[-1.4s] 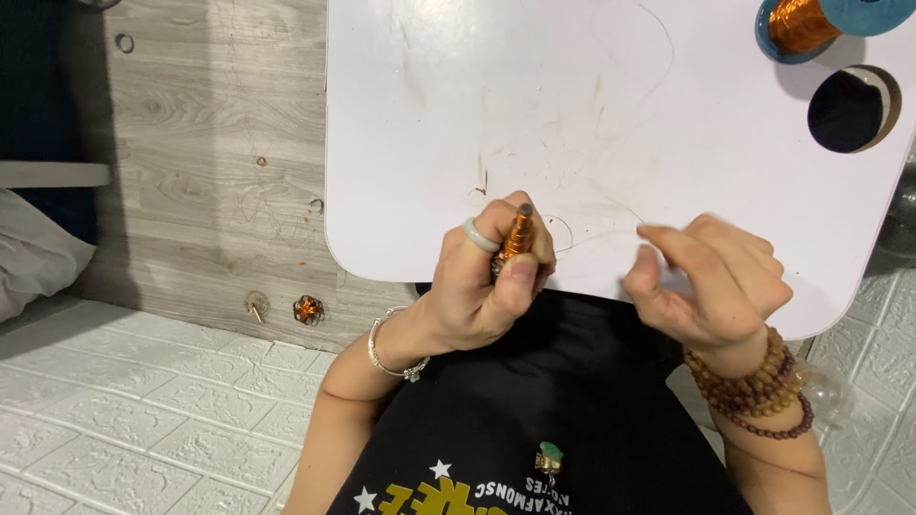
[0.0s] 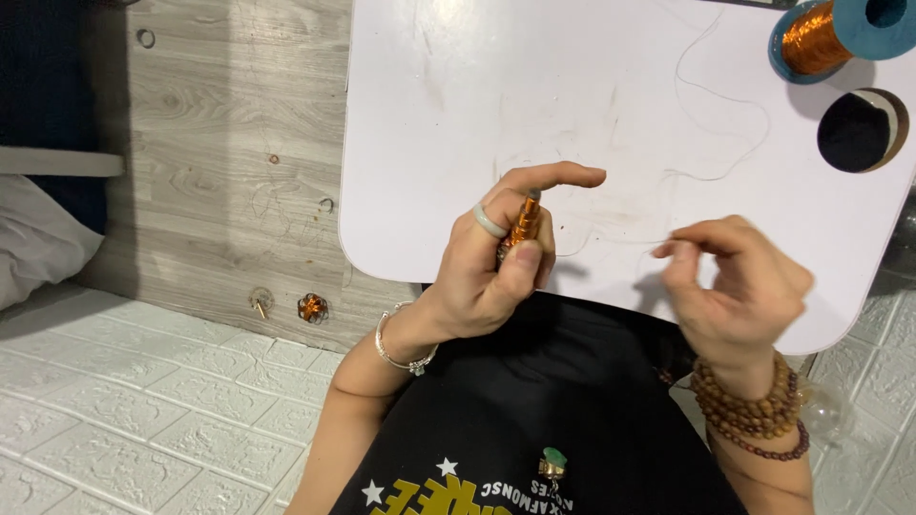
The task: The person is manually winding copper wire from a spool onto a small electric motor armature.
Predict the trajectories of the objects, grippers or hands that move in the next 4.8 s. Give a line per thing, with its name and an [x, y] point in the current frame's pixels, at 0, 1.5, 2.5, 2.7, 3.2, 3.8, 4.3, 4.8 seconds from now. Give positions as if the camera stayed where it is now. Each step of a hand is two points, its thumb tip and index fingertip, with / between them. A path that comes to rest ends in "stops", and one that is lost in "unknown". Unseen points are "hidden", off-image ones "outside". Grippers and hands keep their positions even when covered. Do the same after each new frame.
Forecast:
copper-wound motor armature: [522, 235] [551, 194] [586, 200] [591, 200] [582, 199] [586, 204] [603, 220] [609, 215]
thin copper wire strand: [667, 239] [649, 153] [649, 153] [649, 153] [649, 153] [632, 211] [641, 213] [647, 195]
left hand: [535, 240]/[539, 255] [553, 165]/[563, 175] [579, 224]/[601, 123] [572, 224]/[605, 143] [591, 235]/[601, 145] [583, 249]/[600, 164] [595, 262]/[627, 179] [596, 261]/[636, 174]
right hand: [680, 236]/[675, 235] [553, 263]/[561, 251] [575, 264]/[603, 254] [579, 264]/[609, 255] [584, 274]/[606, 255] [647, 204]/[648, 200] [625, 221]/[662, 199] [634, 210]/[667, 182]

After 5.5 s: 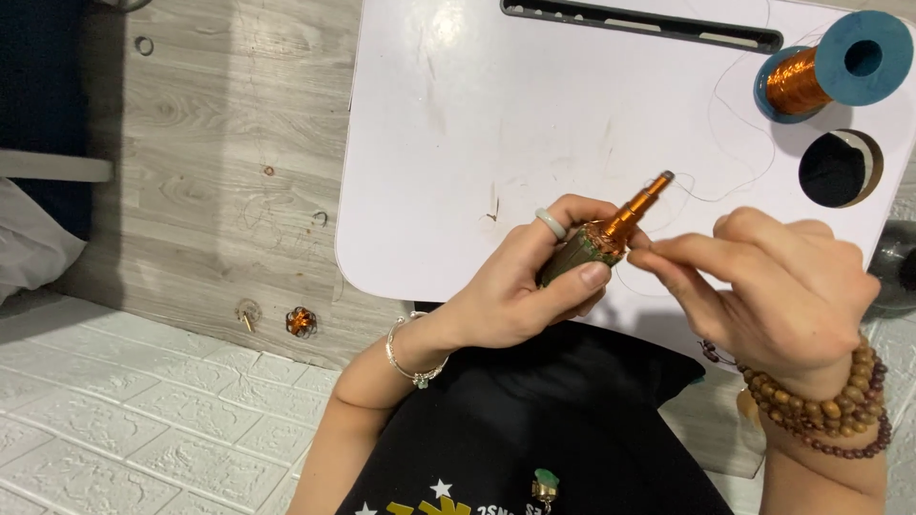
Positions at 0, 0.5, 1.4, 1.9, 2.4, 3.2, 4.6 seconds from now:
copper-wound motor armature: [598, 243] [611, 246] [587, 218] [590, 230] [600, 246] [586, 280] [589, 255]
thin copper wire strand: [637, 249] [637, 236] [622, 277] [622, 259] [624, 255] [599, 234] [590, 215]
left hand: [598, 267]/[620, 220] [601, 262]/[639, 208] [588, 236]/[603, 187] [580, 247]/[608, 201] [582, 248]/[614, 220] [587, 303]/[588, 242] [603, 257]/[591, 221]
right hand: [631, 253]/[663, 236] [632, 242]/[658, 227] [625, 273]/[644, 276] [627, 251]/[641, 248] [624, 250]/[633, 246] [594, 252]/[609, 265] [596, 217]/[603, 215]

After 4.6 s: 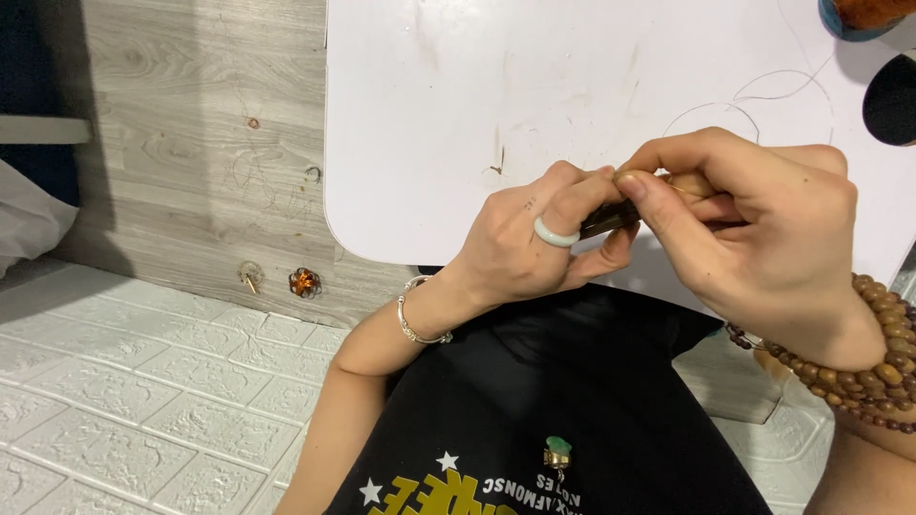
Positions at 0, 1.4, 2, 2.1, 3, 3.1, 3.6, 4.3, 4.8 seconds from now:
copper-wound motor armature: [613, 217] [627, 203] [629, 207] [629, 206] [631, 215] [631, 213] [617, 209] [623, 211] [627, 210]
thin copper wire strand: [618, 172] [652, 231] [655, 229] [658, 227] [655, 235] [653, 231] [642, 231] [638, 237] [656, 227]
left hand: [628, 218]/[617, 176] [623, 229]/[609, 178] [611, 223]/[606, 187] [610, 221]/[608, 188] [604, 213]/[621, 190] [601, 205]/[627, 183] [628, 240]/[625, 183] [606, 215]/[646, 180] [616, 228]/[637, 180]
right hand: [624, 172]/[632, 169] [664, 227]/[664, 230] [666, 226]/[670, 229] [668, 225]/[670, 230] [668, 234]/[672, 233] [665, 232]/[669, 232] [653, 227]/[658, 230] [646, 235]/[656, 233] [665, 227]/[670, 227]

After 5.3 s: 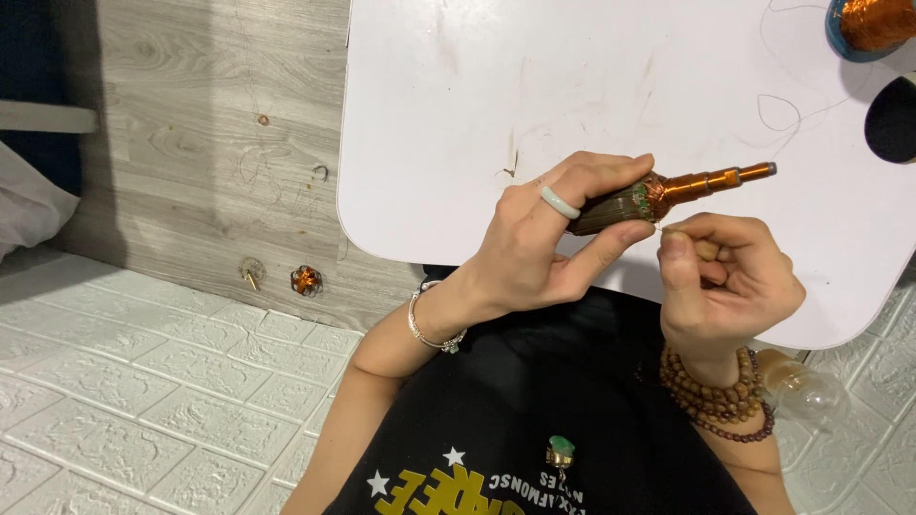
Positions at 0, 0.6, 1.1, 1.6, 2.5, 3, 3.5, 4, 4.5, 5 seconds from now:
copper-wound motor armature: [647, 197] [651, 207] [644, 241] [626, 208] [616, 223] [604, 217] [613, 226] [618, 220] [604, 214] [605, 195]
thin copper wire strand: [666, 229] [728, 226] [792, 141] [767, 136] [697, 124] [642, 202] [684, 209] [695, 208] [677, 240] [626, 206]
left hand: [644, 232]/[640, 167] [643, 234]/[648, 179] [638, 265]/[644, 211] [625, 228]/[630, 180] [620, 249]/[620, 193] [606, 240]/[602, 200] [616, 249]/[617, 201] [605, 237]/[631, 194] [594, 230]/[621, 186] [604, 212]/[621, 157]
right hand: [678, 228]/[679, 229] [734, 224]/[746, 214] [819, 124]/[818, 132] unknown

